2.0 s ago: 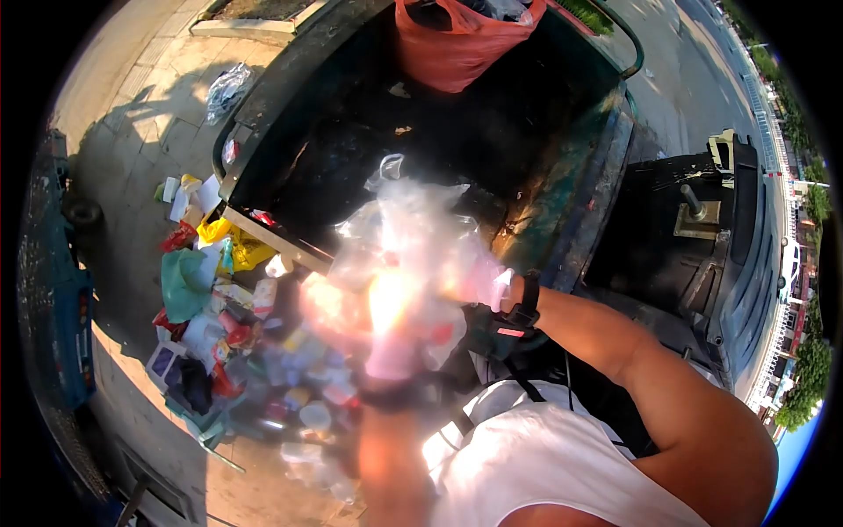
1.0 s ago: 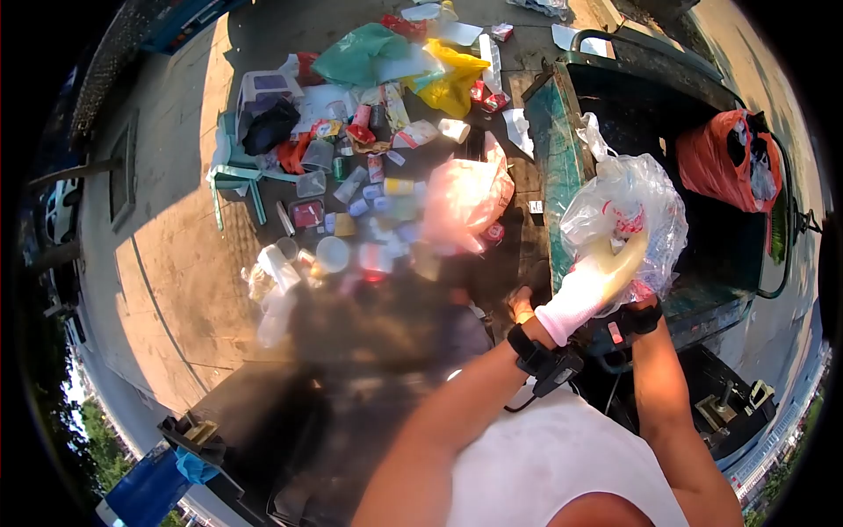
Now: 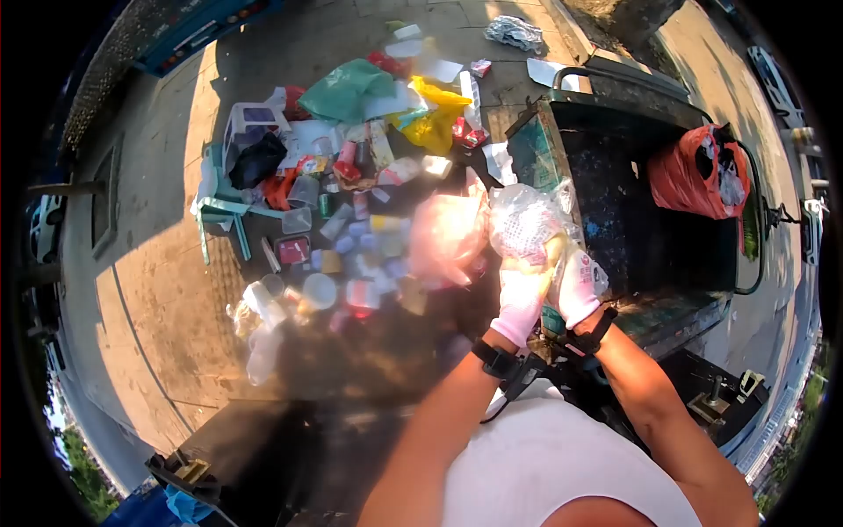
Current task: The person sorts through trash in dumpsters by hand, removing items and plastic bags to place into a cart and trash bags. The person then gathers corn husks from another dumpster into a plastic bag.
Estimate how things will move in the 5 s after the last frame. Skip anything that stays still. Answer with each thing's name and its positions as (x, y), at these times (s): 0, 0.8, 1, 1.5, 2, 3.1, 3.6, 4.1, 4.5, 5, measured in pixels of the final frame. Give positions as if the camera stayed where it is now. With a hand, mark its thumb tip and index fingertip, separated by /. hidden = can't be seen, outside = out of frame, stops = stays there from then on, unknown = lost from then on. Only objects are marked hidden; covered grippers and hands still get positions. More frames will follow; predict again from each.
crumpled clear plastic bag: (533, 227) (644, 224) (682, 237) (752, 210) (714, 157) (717, 161) (709, 166) (730, 176) (715, 166) (715, 166)
left hand: (556, 254)/(544, 250) (626, 218)/(630, 211) (693, 239)/(697, 222) (749, 211)/(744, 186) (725, 139)/(723, 151) (733, 152)/(734, 160) (742, 164)/(737, 170) (746, 168)/(737, 168) (723, 182)/(718, 171) (597, 248)/(596, 223)
right hand: (534, 260)/(541, 248) (682, 232)/(682, 219) (697, 230)/(701, 226) (755, 210)/(758, 208) (716, 164)/(714, 163) (716, 174)/(714, 171) (698, 176)/(695, 174) (740, 168)/(739, 165) (738, 209)/(742, 205) (568, 238)/(584, 217)

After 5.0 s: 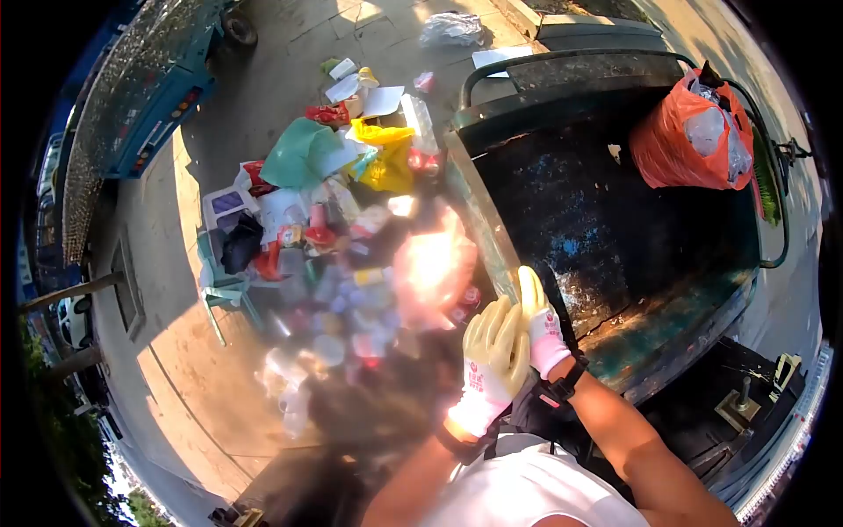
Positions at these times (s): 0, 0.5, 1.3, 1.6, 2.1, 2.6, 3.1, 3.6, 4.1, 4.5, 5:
left hand: (523, 333)/(515, 305) (333, 453)/(331, 450) (356, 470)/(356, 463) (365, 475)/(368, 468) (360, 472)/(362, 465) (355, 469)/(356, 462) (369, 477)/(368, 470) (360, 483)/(362, 479) (373, 500)/(378, 498) (323, 499)/(322, 497) (258, 524)/(256, 525)
right hand: (508, 303)/(527, 270) (489, 303)/(513, 271) (494, 310)/(517, 265) (493, 312)/(520, 266) (494, 312)/(522, 266) (496, 313)/(521, 266) (498, 312)/(520, 264) (501, 308)/(524, 264) (511, 298)/(538, 260) (503, 295)/(519, 275) (335, 409)/(348, 402)

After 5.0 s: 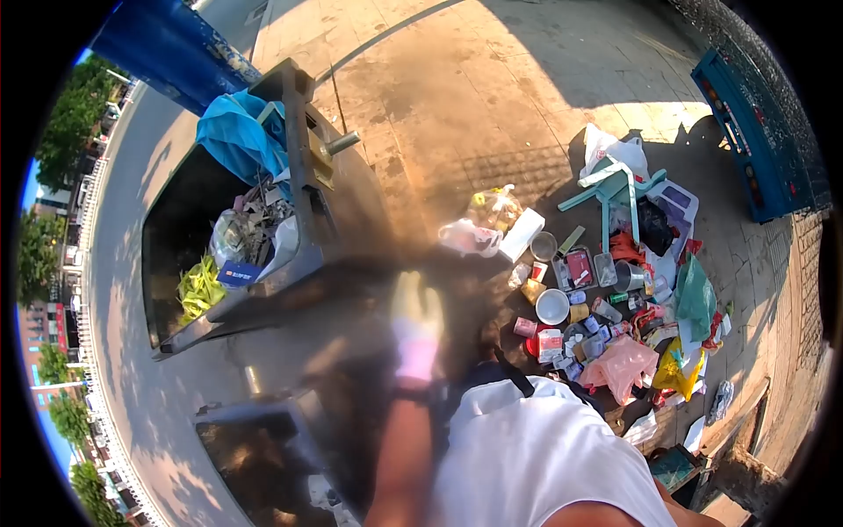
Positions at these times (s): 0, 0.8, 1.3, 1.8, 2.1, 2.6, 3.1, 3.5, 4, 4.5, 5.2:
blue fabric tote bag: (242, 134) (242, 134) (242, 134) (242, 134) (242, 134) (242, 134) (242, 134) (242, 134) (242, 134) (242, 134) (215, 126)
left hand: (429, 290)/(416, 277) (322, 214)/(302, 197) (329, 220)/(306, 207) (306, 173)/(286, 170) (291, 84)/(270, 84) (281, 64)/(270, 75) (268, 70)/(275, 73) (264, 81)/(265, 89) (258, 81)/(264, 79) (253, 86)/(258, 92) (255, 97)/(258, 105)
right hand: (607, 424)/(604, 427) (603, 287)/(601, 294) (595, 213)/(595, 221) (579, 174)/(580, 184) (533, 105)/(536, 112) (481, 60)/(487, 67) (417, 13)/(421, 17) (343, 24)/(344, 27) (286, 59)/(287, 64) (220, 99)/(222, 112) (206, 111)/(206, 112)

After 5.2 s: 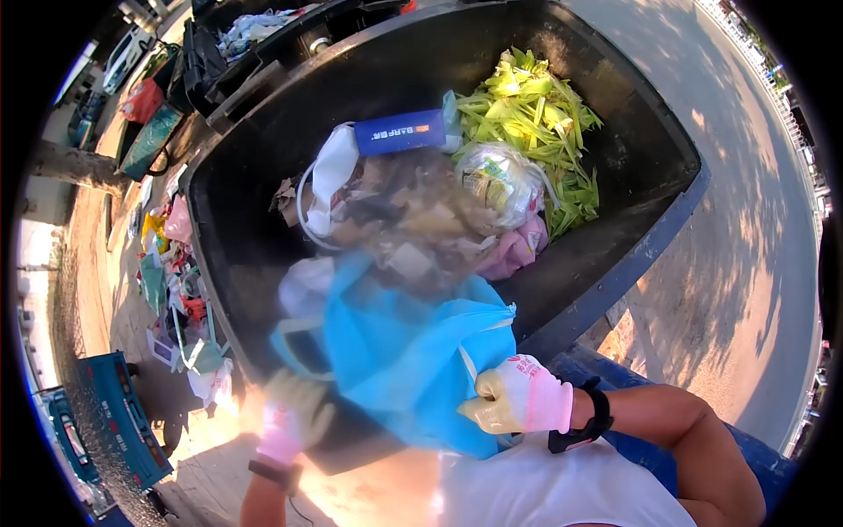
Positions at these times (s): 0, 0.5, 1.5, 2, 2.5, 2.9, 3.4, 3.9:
blue fabric tote bag: (415, 358) (373, 332) (398, 334) stops
white tote bag with red logo: (335, 169) (335, 169) (351, 210) (385, 225) (341, 290) (351, 246) (355, 201) (432, 68)
left hand: (328, 407)/(321, 388) (330, 404)/(313, 381) (317, 398)/(302, 381) (317, 400)/(303, 386) (319, 396)/(307, 381) (318, 396)/(305, 382) stops
right hand: (469, 409)/(495, 408) (359, 301)/(365, 302) (390, 242)/(388, 239) (440, 262)/(435, 262) (385, 371)/(378, 366) (424, 346)/(367, 309) (417, 211)/(394, 192) (508, 50)/(499, 29)

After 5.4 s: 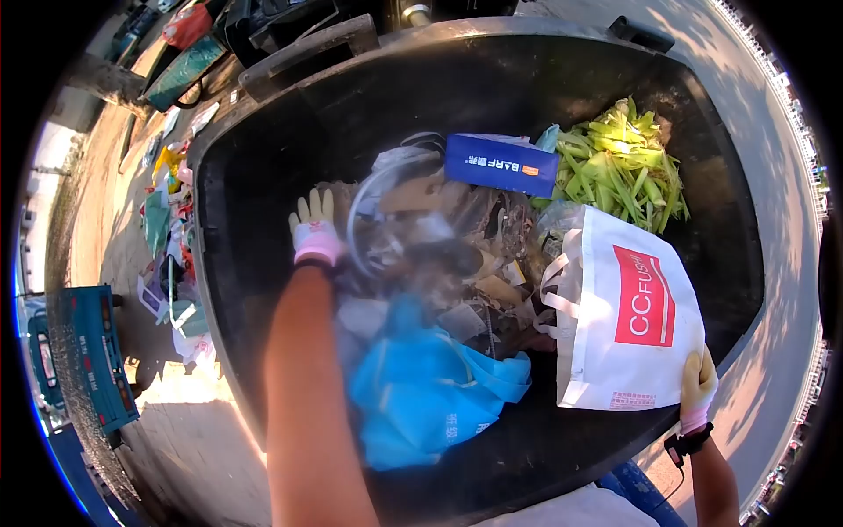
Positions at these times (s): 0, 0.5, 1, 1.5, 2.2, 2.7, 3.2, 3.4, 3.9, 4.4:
white tote bag with red logo: (630, 310) (628, 306) (630, 313) (636, 326) (648, 334) (586, 358) stops
torn brown cardboard piece: (335, 204) (354, 206) (301, 187) (367, 416) hidden hidden hidden hidden hidden hidden
blue and pink BARF pouch: (501, 165) (501, 165) (501, 165) (501, 165) (501, 165) (501, 165) (509, 164) (490, 174) (404, 230) (386, 268)
left hand: (346, 240)/(326, 192) (364, 203)/(348, 199) (293, 171)/(286, 167) (372, 408)/(345, 390) (524, 322)/(503, 270) (538, 213)/(555, 155) (502, 173)/(508, 164) (479, 182)/(485, 175) (409, 203)/(404, 189) (252, 349)/(281, 308)
right hand: (695, 356)/(690, 343) (694, 355)/(690, 342) (698, 356)/(691, 346) (698, 360)/(695, 344) (722, 319)/(707, 305) (674, 367)/(672, 335) (691, 372)/(693, 355) (690, 372)/(692, 357) (690, 375)/(692, 361) (635, 289)/(613, 239)

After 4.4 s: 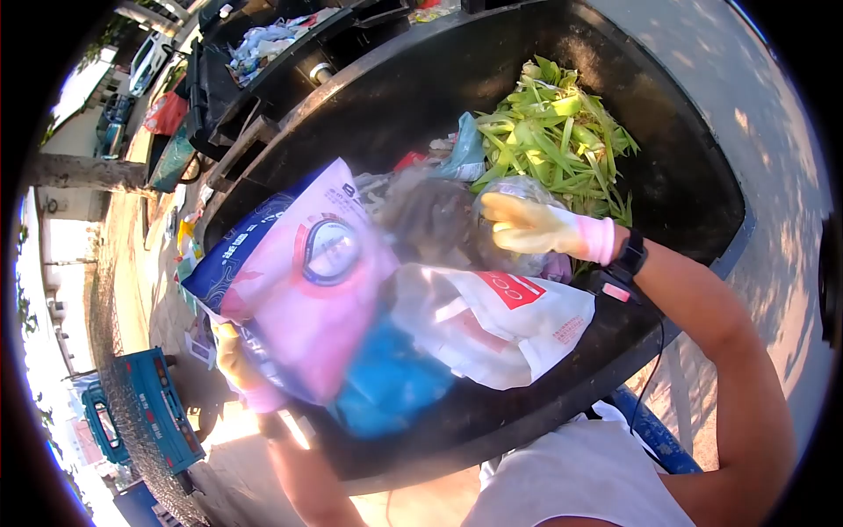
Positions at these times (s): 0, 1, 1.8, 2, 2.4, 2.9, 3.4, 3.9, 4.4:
white tote bag with red logo: (498, 320) (498, 320) (498, 320) (498, 320) (498, 320) (498, 320) (487, 316) (525, 299) (564, 147)
blue and pink BARF pouch: (303, 279) (336, 303) (340, 331) (351, 333) (363, 329) (338, 336) (316, 367) (293, 392) (311, 342)
left hand: (222, 327)/(232, 308) (308, 328)/(313, 319) (313, 367)/(322, 358) (330, 364)/(339, 365) (347, 370)/(358, 381) (309, 359)/(325, 368) (272, 392)/(289, 398) (245, 421)/(261, 426) (258, 351)/(276, 366)
right hand: (498, 245)/(482, 206) (349, 327)/(356, 303) (366, 386)/(364, 379) (376, 387)/(374, 382) (386, 386)/(386, 383) (369, 406)/(365, 384) (505, 317)/(493, 276) (553, 229)/(564, 217) (636, 176)/(632, 163)

